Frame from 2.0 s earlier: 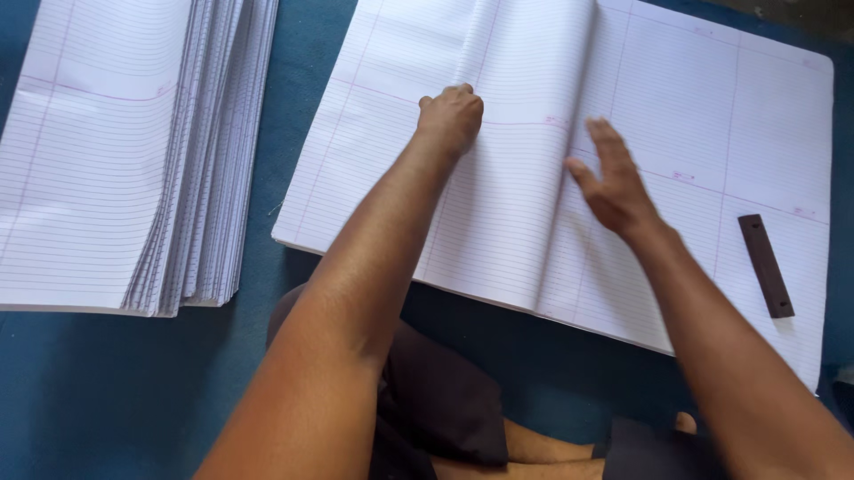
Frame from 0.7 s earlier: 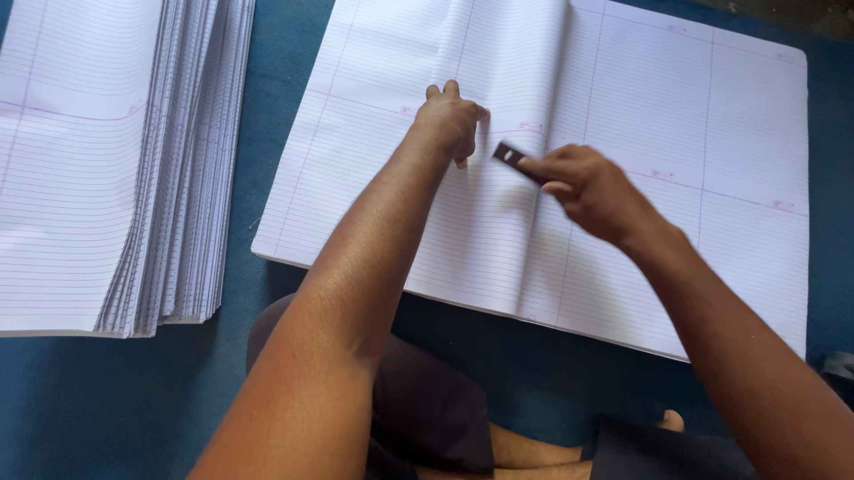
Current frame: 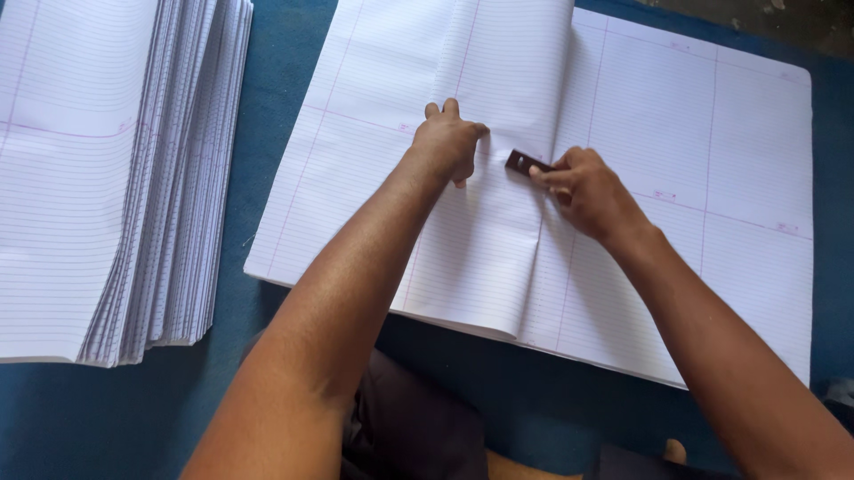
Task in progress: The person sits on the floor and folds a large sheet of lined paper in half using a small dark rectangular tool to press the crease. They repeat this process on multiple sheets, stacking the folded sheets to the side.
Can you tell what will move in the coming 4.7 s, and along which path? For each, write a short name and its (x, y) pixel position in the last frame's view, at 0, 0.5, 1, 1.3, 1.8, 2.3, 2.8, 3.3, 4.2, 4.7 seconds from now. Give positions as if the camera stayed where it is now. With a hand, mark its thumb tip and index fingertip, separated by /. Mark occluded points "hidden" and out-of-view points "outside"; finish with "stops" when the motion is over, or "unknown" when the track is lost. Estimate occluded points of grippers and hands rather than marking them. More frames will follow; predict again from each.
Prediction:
dark rectangular creasing tool: (540, 173) (558, 84) (569, 35) (573, 16) (569, 37) (555, 117) (525, 233) (506, 322) (698, 301) (776, 331)
large lined paper sheets: (496, 147) (494, 151) (494, 150) (494, 150) (494, 149) (499, 148) (497, 154) (491, 154) (486, 157) (496, 168)
left hand: (453, 183)/(487, 133) (457, 179)/(488, 131) (452, 149)/(487, 131) (454, 150)/(482, 134) (452, 147)/(486, 130) (457, 176)/(490, 130) (456, 182)/(482, 129) (449, 179)/(473, 133) (465, 184)/(477, 165) (566, 238)/(530, 172)
right hand: (546, 193)/(530, 185) (554, 96)/(548, 94) (570, 51)/(567, 38) (576, 42)/(573, 20) (572, 66)/(568, 42) (560, 139)/(545, 118) (527, 239)/(507, 230) (525, 333)/(495, 313) (686, 315)/(686, 282) (767, 328)/(773, 304)

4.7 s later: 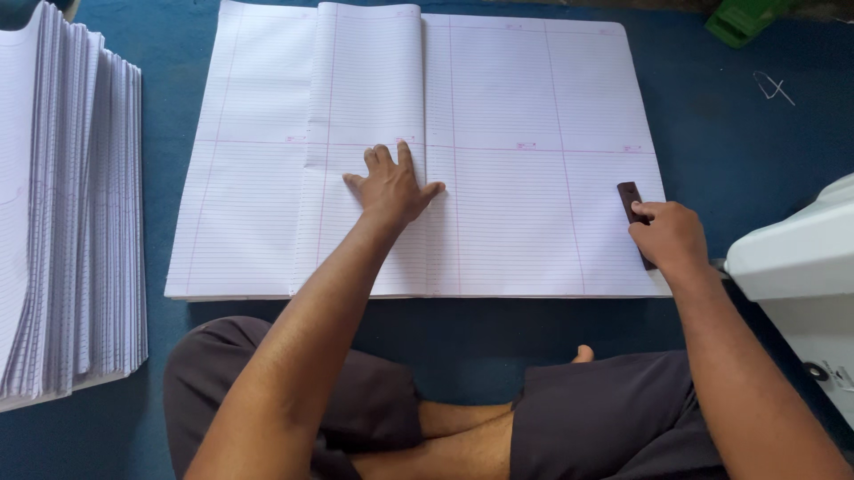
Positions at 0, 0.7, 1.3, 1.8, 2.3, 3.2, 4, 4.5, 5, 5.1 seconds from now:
large lined paper sheets: (367, 147) (357, 149) (396, 126) (361, 142) (335, 126) (26, 161) (35, 195) (44, 189) (7, 187) (7, 187)
left hand: (442, 190)/(400, 144) (397, 153)/(399, 151) (328, 47)/(336, 39) (292, 140)/(293, 138) (247, 129)/(235, 103) outside outside outside (159, 159)/(172, 148) (219, 180)/(229, 171)
right hand: (635, 225)/(637, 205) (581, 213)/(586, 192) (428, 144)/(422, 162) (380, 177)/(388, 181) (327, 160)/(345, 143) outside/(1, 168) outside/(3, 210) outside/(9, 204) (188, 186)/(205, 157) (246, 183)/(260, 163)

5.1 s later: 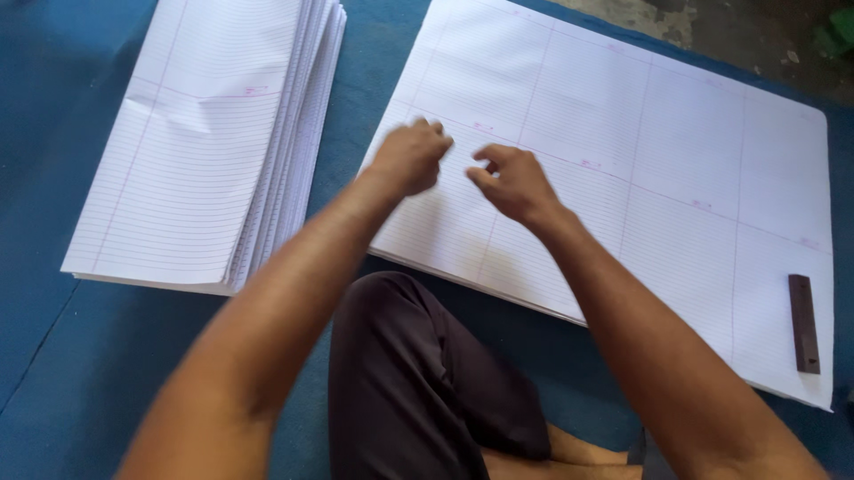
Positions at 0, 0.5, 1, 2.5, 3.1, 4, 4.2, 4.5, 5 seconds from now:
large lined paper sheets: (630, 181) (630, 181) (630, 181) (630, 181) (635, 191) (635, 191) (636, 191) (642, 193) (643, 193)
left hand: (429, 160)/(438, 154) (558, 241)/(559, 215) (656, 296)/(657, 255) (676, 307)/(689, 260) stops
right hand: (467, 172)/(476, 157) (630, 234)/(632, 230) (786, 291)/(814, 275) (842, 336)/(839, 338) (833, 330)/(843, 335) (848, 365)/(842, 374) (849, 370)/(837, 377) (851, 381)/outside (848, 378)/outside

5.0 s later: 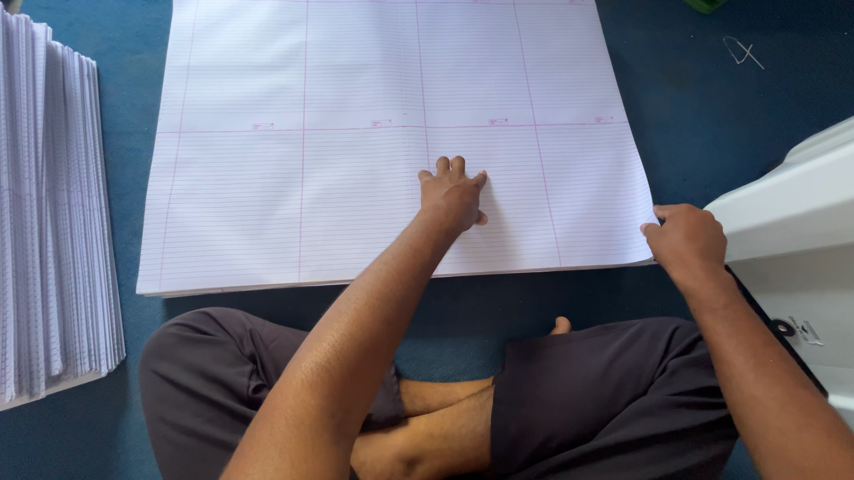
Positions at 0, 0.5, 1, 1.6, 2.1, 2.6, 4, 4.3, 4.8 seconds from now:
large lined paper sheets: (422, 127) (424, 126) (432, 127) (436, 125) stops
left hand: (485, 223)/(485, 175) (482, 220)/(481, 180) (581, 186)/(578, 190) (573, 131)/(581, 142) (559, 97)/(562, 111) (592, 88)/(573, 98) (603, 122)/(603, 91) (623, 109)/(602, 104) (615, 110)/(600, 103)
right hand: (643, 227)/(656, 214) (658, 234)/(658, 250) (640, 229)/(657, 251) (625, 251)/(645, 257) (632, 251)/(651, 256) (629, 252)/(650, 258) (628, 253)/(644, 260) stops

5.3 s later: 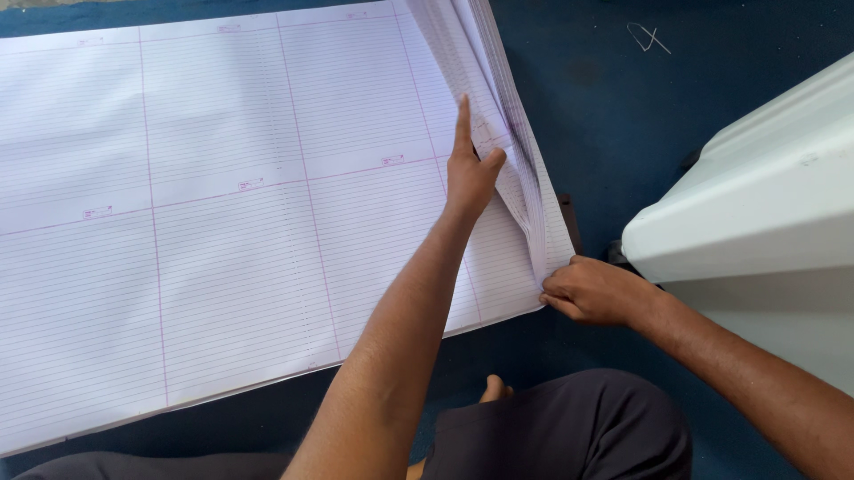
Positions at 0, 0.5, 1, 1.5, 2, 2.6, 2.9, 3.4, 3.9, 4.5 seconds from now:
large lined paper sheets: (307, 179) (306, 178) (307, 179) (308, 179) (310, 181) (308, 185) (305, 191) (291, 197) (277, 204) (272, 184)
left hand: (497, 153)/(474, 108) (508, 135)/(500, 129) (498, 140)/(499, 146) (479, 136)/(487, 146) (480, 123)/(447, 114) (560, 296)/(583, 314) (405, 306)/(418, 294) (163, 364)/(181, 341) outside outside
right hand: (542, 303)/(561, 307) (544, 302)/(560, 308) (545, 299)/(562, 301) (516, 197)/(540, 204) (542, 196)/(547, 198) (562, 215)/(558, 196) (566, 218)/(562, 199) (567, 226)/(566, 204) (556, 234)/(557, 209) (515, 118)/(541, 110)

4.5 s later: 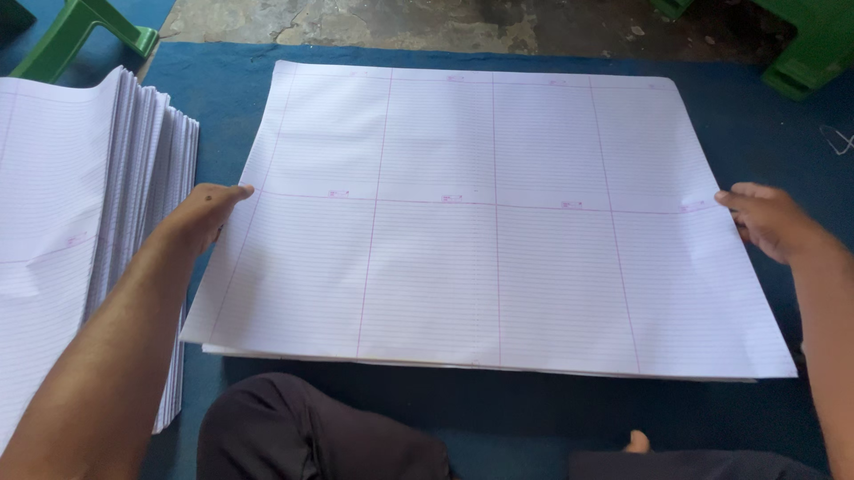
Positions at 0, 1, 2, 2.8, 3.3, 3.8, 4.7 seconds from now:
large lined paper sheets: (491, 204) (488, 199) outside (439, 221) (481, 164) (521, 178) (502, 223)
left hand: (251, 188)/(237, 202) (249, 122)/(249, 129) (146, 58)/(157, 70) (187, 87)/(198, 96) (125, 50)/(101, 68) (203, 116)/(192, 125) (261, 180)/(246, 182)
right hand: (717, 193)/(739, 191) (716, 121)/(731, 134) outside outside outside outside (725, 178)/(741, 173)

